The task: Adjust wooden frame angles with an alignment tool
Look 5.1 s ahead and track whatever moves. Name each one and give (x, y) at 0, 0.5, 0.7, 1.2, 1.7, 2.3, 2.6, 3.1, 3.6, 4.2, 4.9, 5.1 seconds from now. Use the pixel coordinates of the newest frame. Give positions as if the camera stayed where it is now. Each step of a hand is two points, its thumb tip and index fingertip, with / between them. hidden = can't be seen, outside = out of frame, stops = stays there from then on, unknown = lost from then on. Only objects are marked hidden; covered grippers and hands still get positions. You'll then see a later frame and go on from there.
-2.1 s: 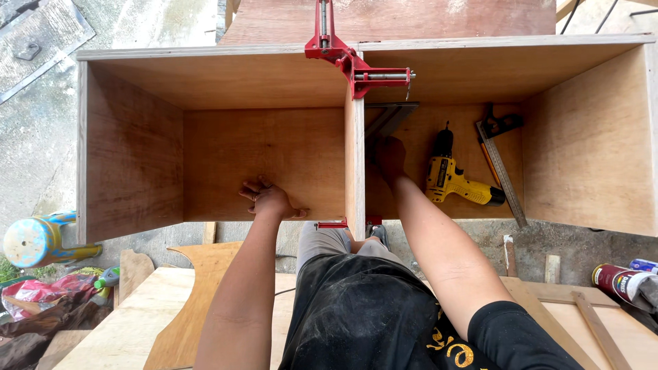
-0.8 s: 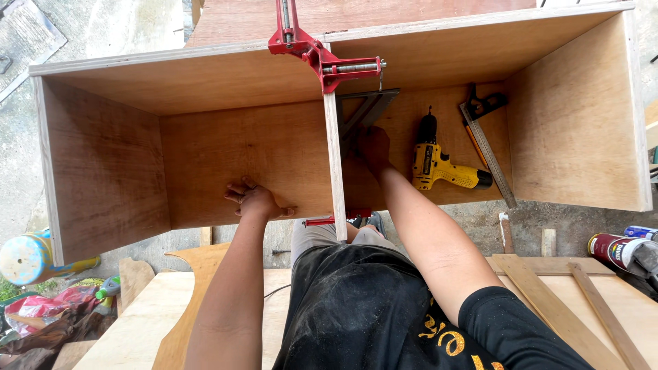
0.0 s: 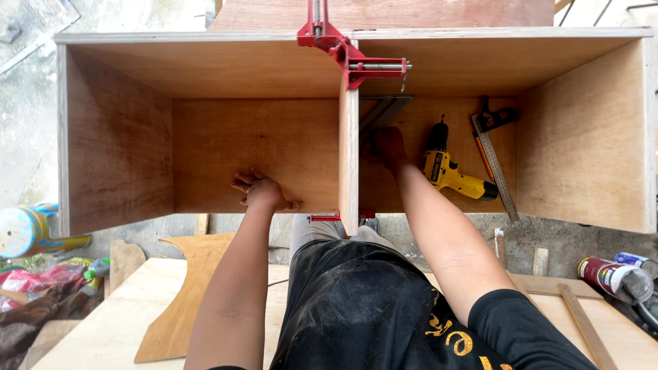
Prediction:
plywood cabinet frame with divider: (350, 128) (350, 128) (350, 128) (350, 128) (350, 128) (350, 128) (350, 128) (350, 128) (350, 128) (350, 128) (343, 127) (346, 112)
metal triangular speed square: (378, 113) (384, 118) (386, 135) (385, 146) (387, 145) (388, 143) (384, 146) (381, 152) (381, 166) (383, 173) (388, 176) (394, 171)
left hand: (303, 208)/(250, 169) (301, 213)/(248, 171) (294, 219)/(245, 169) (313, 197)/(307, 189) (322, 195)/(316, 186) (318, 189)/(314, 178) (320, 192)/(314, 180) (326, 201)/(314, 186) (289, 225)/(287, 220) (287, 231)/(277, 226) (269, 197)/(277, 204) (267, 187)/(271, 193)
right hand: (370, 125)/(368, 139) (378, 131)/(375, 144) (386, 142)/(384, 154) (379, 165)/(382, 167) (376, 170)/(382, 167) (378, 171)/(384, 168) (378, 173)/(384, 171) (381, 179)/(390, 171) (383, 183)/(382, 184) (388, 196)/(392, 194) (399, 201)/(401, 198) (412, 191)/(412, 191)

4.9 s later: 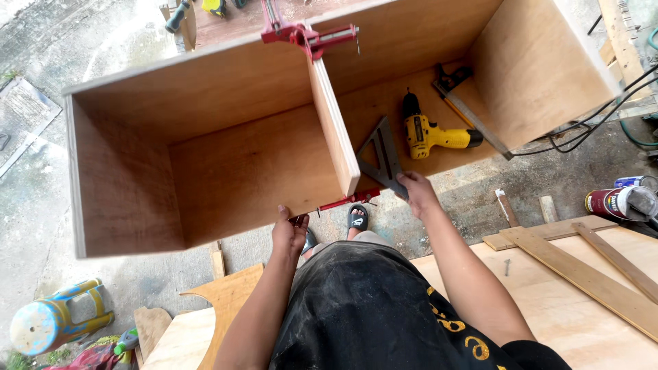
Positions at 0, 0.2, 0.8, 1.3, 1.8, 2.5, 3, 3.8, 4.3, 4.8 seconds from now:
plywood cabinet frame with divider: (329, 121) (328, 104) (320, 82) (317, 73) (314, 66) (310, 48) (308, 30) (306, 12) (307, 12) (304, 19)
metal triangular speed square: (380, 156) (385, 147) (385, 123) (385, 117) (386, 104) (383, 77) (383, 57) (382, 40) (385, 39) (385, 57)
left hand: (280, 206)/(288, 212) (276, 195)/(281, 201) (267, 167)/(270, 179) (266, 161)/(268, 172) (256, 149)/(261, 161) (254, 135)/(258, 141) (260, 119)/(260, 141) (276, 97)/(257, 99) (237, 86)/(241, 110) (246, 105)/(248, 121)
right hand: (397, 174)/(398, 173) (406, 159)/(406, 160) (407, 128)/(410, 131) (408, 115)/(412, 121) (407, 98)/(412, 107) (404, 74)/(406, 85) (401, 56)/(402, 66) (400, 41)/(399, 52) (399, 49)/(398, 57) (403, 64)/(401, 71)

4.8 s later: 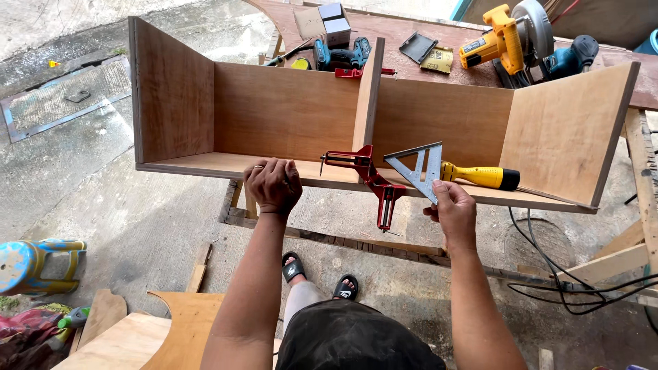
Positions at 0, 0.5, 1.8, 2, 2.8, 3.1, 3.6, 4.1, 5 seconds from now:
plywood cabinet frame with divider: (365, 118) (363, 120) (369, 122) (366, 124) (369, 133) (371, 143) stops
metal triangular speed square: (421, 169) (419, 176) (422, 178) (421, 178) (429, 177) (424, 155) (393, 152) (382, 152) (379, 151)
left hand: (291, 164)/(286, 175) (292, 171)/(289, 179) (295, 173)/(290, 185) (294, 172)/(289, 184) (298, 188)/(294, 195) (298, 197)/(295, 203) (295, 195)/(293, 204) (297, 201)/(295, 207) (298, 192)/(298, 202)
right hand: (434, 181)/(431, 184) (438, 186)/(435, 190) (438, 188)/(435, 194) (438, 186)/(436, 192) (458, 194)/(454, 189) (458, 152)/(441, 133) (398, 123)/(398, 123) (393, 148)/(395, 144) (398, 146)/(390, 146)

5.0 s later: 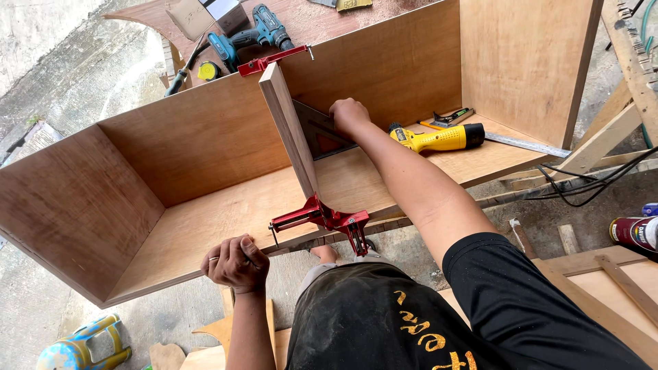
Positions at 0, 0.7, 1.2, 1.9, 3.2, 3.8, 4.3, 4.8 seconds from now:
plywood cabinet frame with divider: (298, 144) (287, 147) (274, 146) (294, 153) (295, 151) (293, 156) (294, 164) (303, 177)
metal triangular speed square: (322, 134) (324, 132) (335, 134) (337, 125) (332, 151) (334, 153) (337, 154) (342, 173)
left hand: (244, 240)/(251, 246) (240, 233)/(247, 242) (277, 205)/(259, 185) (282, 248)/(252, 203) (285, 246)/(255, 194) (286, 248)/(256, 197) (281, 255)/(258, 205) (290, 272)/(276, 233)
right hand: (339, 120)/(330, 123) (342, 117)/(330, 120) (342, 118)/(332, 119) (352, 117)/(344, 115) (348, 142)/(336, 145) (348, 146)/(337, 148) (345, 151)/(338, 152) (351, 167)/(343, 168)

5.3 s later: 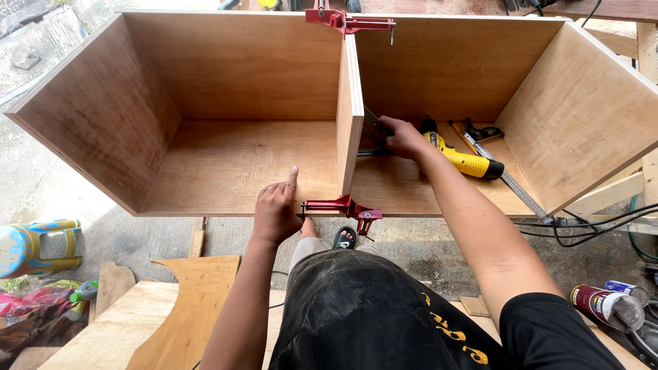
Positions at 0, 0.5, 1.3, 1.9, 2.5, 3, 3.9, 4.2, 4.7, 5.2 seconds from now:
plywood cabinet frame with divider: (350, 115) (350, 131) (347, 149) stops
metal triangular speed square: (372, 136) (365, 144) (365, 155) (383, 177) (379, 177) (379, 177) (379, 177) (379, 177) (379, 177) (374, 170)
red corner clamp: (352, 210) (352, 210) (352, 210) (352, 210) (352, 210) (361, 229) (357, 231) stops
left hand: (294, 212)/(296, 168) (294, 221)/(300, 185) (298, 229)/(304, 195) (299, 188)/(298, 177) (358, 192)/(340, 141) stops
right hand: (380, 134)/(374, 134) (383, 153)/(372, 143) (372, 164)/(368, 154) (398, 184)/(399, 172) (418, 201)/(414, 195) (375, 227)/(371, 217) (374, 228)/(370, 218) (374, 227)/(371, 217) (373, 226)/(370, 217) (379, 201)/(374, 191)

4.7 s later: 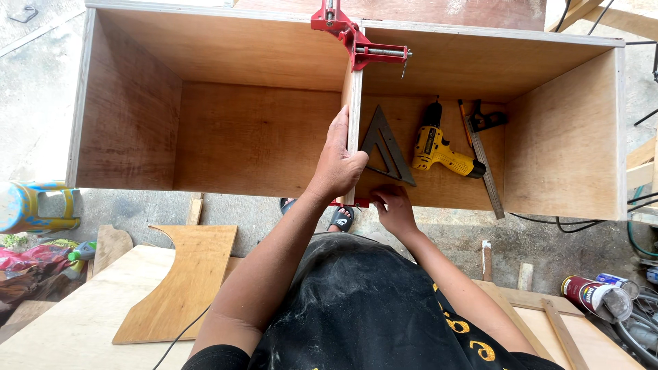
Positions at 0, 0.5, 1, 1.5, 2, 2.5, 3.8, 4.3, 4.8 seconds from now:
metal triangular speed square: (383, 150) (379, 142) (372, 151) (367, 127) (370, 130) (369, 111) (395, 137) stops
red corner clamp: (358, 202) (355, 201) (355, 201) (355, 201) (355, 201) (355, 201) (355, 201) (344, 205) (337, 206)
left hand: (358, 160)/(347, 104) (357, 159)/(348, 103) (357, 160)/(348, 104) (354, 161)/(344, 104) (355, 162)/(346, 106) (354, 162)/(346, 104) (360, 156)/(344, 104) (313, 211)/(316, 196) (302, 212)/(304, 196)
right hand: (374, 200)/(372, 191) (382, 175)/(377, 165) (375, 185)/(399, 137) (385, 134)/(374, 120) (377, 153)/(367, 130) (353, 134)/(360, 109) (512, 153)/(513, 145) (360, 213)/(362, 214) (356, 211)/(355, 215)

